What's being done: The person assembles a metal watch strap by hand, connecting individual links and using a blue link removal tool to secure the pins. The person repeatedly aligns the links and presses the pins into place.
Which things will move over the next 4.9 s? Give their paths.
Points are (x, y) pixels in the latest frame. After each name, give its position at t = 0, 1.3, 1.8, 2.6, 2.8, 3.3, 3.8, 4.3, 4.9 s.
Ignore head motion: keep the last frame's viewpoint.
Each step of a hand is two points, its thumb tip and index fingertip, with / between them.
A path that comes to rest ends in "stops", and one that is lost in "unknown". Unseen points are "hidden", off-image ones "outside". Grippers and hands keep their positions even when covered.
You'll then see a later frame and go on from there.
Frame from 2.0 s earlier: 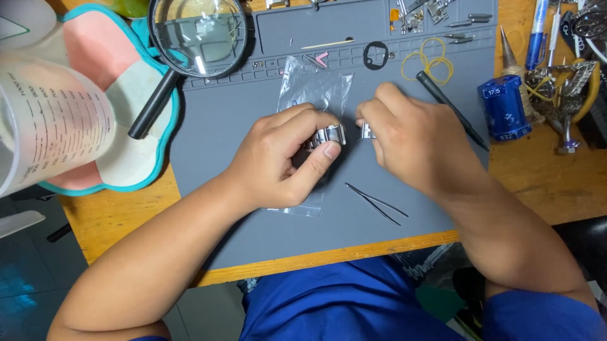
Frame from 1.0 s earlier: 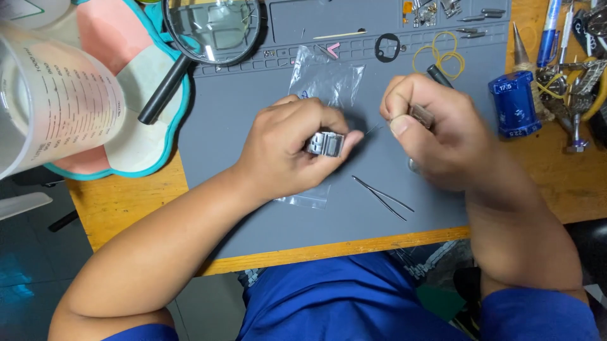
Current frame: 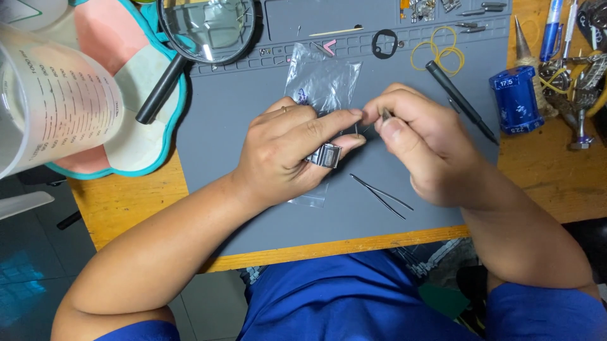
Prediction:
steel watch strap half with clasp: (324, 155) (300, 123) (304, 127) (304, 129) (305, 130) (308, 134) (312, 138) (344, 314) outside
steel watch strap half: (387, 117) (383, 142) (360, 157) (358, 160) (357, 159) (365, 152) (370, 146) (382, 155) (401, 164)
thin steel strap pin: (357, 128) (345, 131) (343, 139) (342, 145) (343, 147) hidden hidden hidden hidden
left hand: (357, 140)/(358, 115) (336, 120)/(340, 123) (337, 125)/(342, 133) (337, 129)/(341, 140) (338, 131)/(340, 141) (343, 140)/(345, 150) (347, 141)/(354, 149) (423, 339)/outside (446, 324)/(450, 322)
right hand: (386, 120)/(364, 125) (362, 153)/(376, 133) (349, 170)/(371, 158) (351, 168)/(364, 165) (350, 167)/(361, 166) (343, 165)/(357, 137) (351, 152)/(358, 132) (363, 156)/(368, 140) (381, 168)/(387, 149)

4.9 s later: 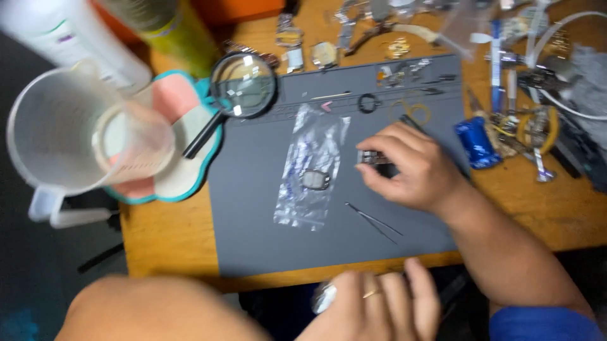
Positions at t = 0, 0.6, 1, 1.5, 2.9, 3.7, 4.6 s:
steel watch strap half with clasp: (323, 297) (334, 141) (333, 141) (326, 145) (318, 143) (318, 141) (331, 137)
steel watch strap half: (374, 157) (377, 148) (366, 151) (367, 152) (354, 143) (362, 146) (371, 144)
left hand: (407, 265)/(411, 265) (335, 156)/(335, 148) (341, 145)/(348, 144) (338, 148)/(346, 150) (348, 145)/(353, 150) (350, 145)/(353, 147) (344, 141)/(351, 129)
right hand: (360, 162)/(362, 147) (366, 152)/(364, 138) (357, 155)/(358, 139) (352, 156)/(361, 150) (357, 150)/(360, 138) (349, 149)/(358, 135) (358, 149)/(366, 136)

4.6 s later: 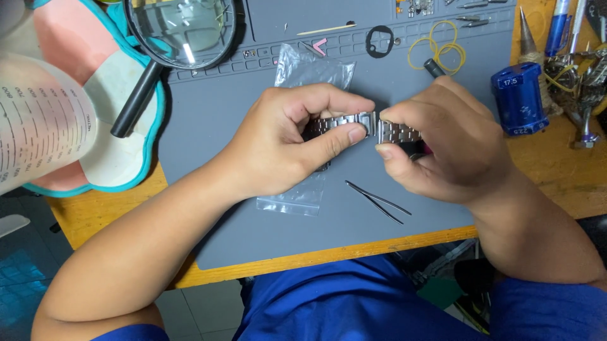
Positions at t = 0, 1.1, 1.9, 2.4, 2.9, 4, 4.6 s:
steel watch strap half with clasp: (340, 123) (338, 128) (337, 133) (334, 136) (335, 136) (334, 142) (332, 146)
steel watch strap half: (398, 133) (391, 135) (390, 137) (387, 138) (389, 139) (377, 146) (374, 151)
left hand: (360, 132)/(370, 110) (359, 133)/(374, 117) (354, 155)/(360, 124) (351, 152)/(357, 126) (355, 153)/(358, 129) (346, 158)/(348, 136) (347, 164)/(348, 137)
right hand: (378, 140)/(389, 119) (375, 141)/(384, 123) (374, 145)/(383, 122) (377, 149)/(378, 119) (378, 148)/(380, 120) (366, 156)/(372, 124) (363, 165)/(370, 128)

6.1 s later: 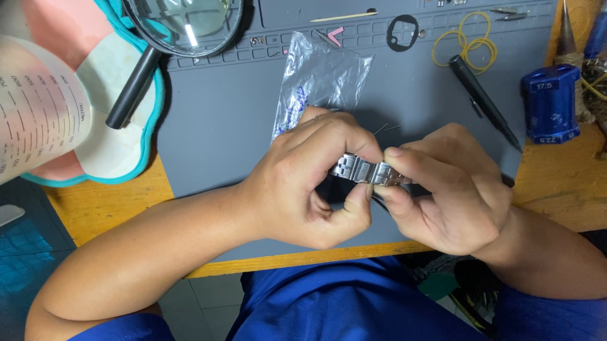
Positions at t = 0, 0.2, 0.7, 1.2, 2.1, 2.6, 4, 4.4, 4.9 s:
steel watch strap half with clasp: (351, 168) (352, 171) (353, 173) (364, 167) (328, 229) (355, 253) (359, 303) (360, 281) (364, 284)
steel watch strap half: (391, 175) (390, 178) (391, 180) (408, 178) (405, 199) (428, 245) (385, 231) stops
steel watch case with dark dial: (323, 157) (323, 157) (323, 157) (323, 157) (323, 157) (323, 157) (359, 178) (359, 179) (361, 186)
left hand: (367, 181)/(370, 159) (369, 187)/(372, 164) (369, 187)/(370, 166) (379, 188)/(382, 150) (347, 252)/(352, 225) (333, 283)/(341, 254) (344, 233)/(335, 229) (355, 220)/(340, 214) (365, 237)/(343, 220)
right hand: (389, 190)/(397, 153) (389, 192)/(396, 154) (388, 195)/(397, 158) (403, 192)/(412, 153) (408, 212)/(417, 192) (440, 243)/(469, 208) (391, 223)/(397, 206) (392, 223)/(397, 204) (387, 214)/(397, 198)

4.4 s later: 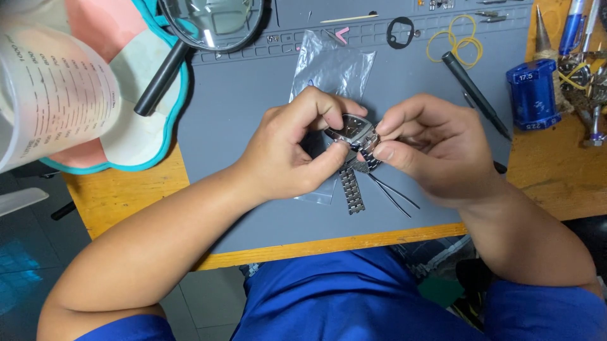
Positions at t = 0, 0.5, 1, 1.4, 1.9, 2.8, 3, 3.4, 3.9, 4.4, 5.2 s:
steel watch strap half with clasp: (351, 189) (354, 187) (357, 186) (358, 186) (361, 184) (362, 183) (363, 184) (373, 180) (351, 195) (330, 144) (303, 100)
steel watch strap half: (370, 153) (372, 159) (373, 156) (375, 156) (370, 161) (353, 165) (352, 163) (347, 174) outside (351, 211) (366, 145)
steel watch case with dark dial: (350, 129) (354, 132) (354, 132) (354, 136) (355, 144) (331, 153) (327, 158) (318, 165) outside (338, 221) (327, 162)
left hand: (346, 140)/(333, 128) (354, 148)/(335, 133) (349, 149)/(343, 132) (351, 153)/(350, 131) (352, 159)/(361, 140) (344, 164)/(357, 147) (349, 172)/(351, 157) (341, 186)/(346, 166) outside (347, 228)/(363, 219) (348, 172)/(342, 152)
right hand: (378, 151)/(381, 133) (374, 148)/(381, 131) (378, 142)/(383, 129) (380, 139)/(383, 130) (382, 154)/(385, 140) (360, 168)/(372, 142) (354, 170)/(370, 148) (402, 146)/(380, 122) (370, 179)/(335, 175) (319, 101)/(285, 102) (383, 113)/(403, 59)

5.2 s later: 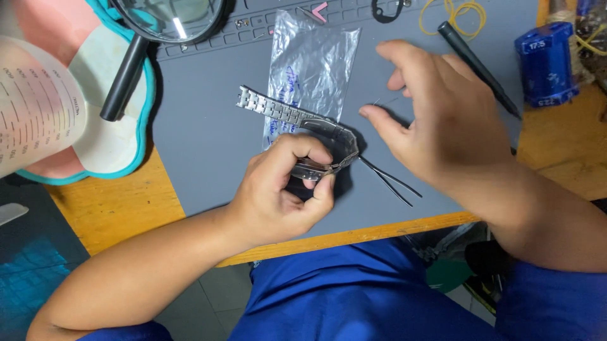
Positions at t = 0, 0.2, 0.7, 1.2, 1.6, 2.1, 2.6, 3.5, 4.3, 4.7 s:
steel watch strap half with clasp: (277, 108) (275, 104) (277, 85) (277, 88) (276, 90) (277, 92) (282, 92) (281, 92) (284, 90) (274, 86)
steel watch strap half: (348, 152) (347, 145) (338, 137) (337, 136) (337, 138) (339, 140) (350, 126) (349, 127) (341, 113) (337, 144)
steel watch case with dark dial: (308, 171) (309, 170) (300, 180) (301, 170) (301, 172) (302, 174) (316, 164) (316, 164) (319, 152) (314, 141)
thin steel strap pin: hidden (371, 104) (371, 104) (371, 104) (371, 104) (387, 122) (342, 161) (340, 160) (345, 152) hidden
left hand: (331, 181)/(323, 161) (329, 175)/(318, 162) (324, 171)/(310, 170) (325, 166)/(312, 164) (325, 168)/(313, 167) (328, 171)/(312, 167) (337, 170)/(324, 153) (335, 168)/(325, 154) (339, 163)/(332, 137) (336, 153)/(331, 120)
right hand: (368, 112)/(385, 54) (370, 110)/(384, 62) (367, 113)/(379, 75) (362, 119)/(374, 82) (362, 117)/(368, 87) (381, 127)/(408, 125) (355, 159)/(381, 158) (354, 157)/(387, 157) (349, 142)/(378, 135) (346, 147)/(352, 125)

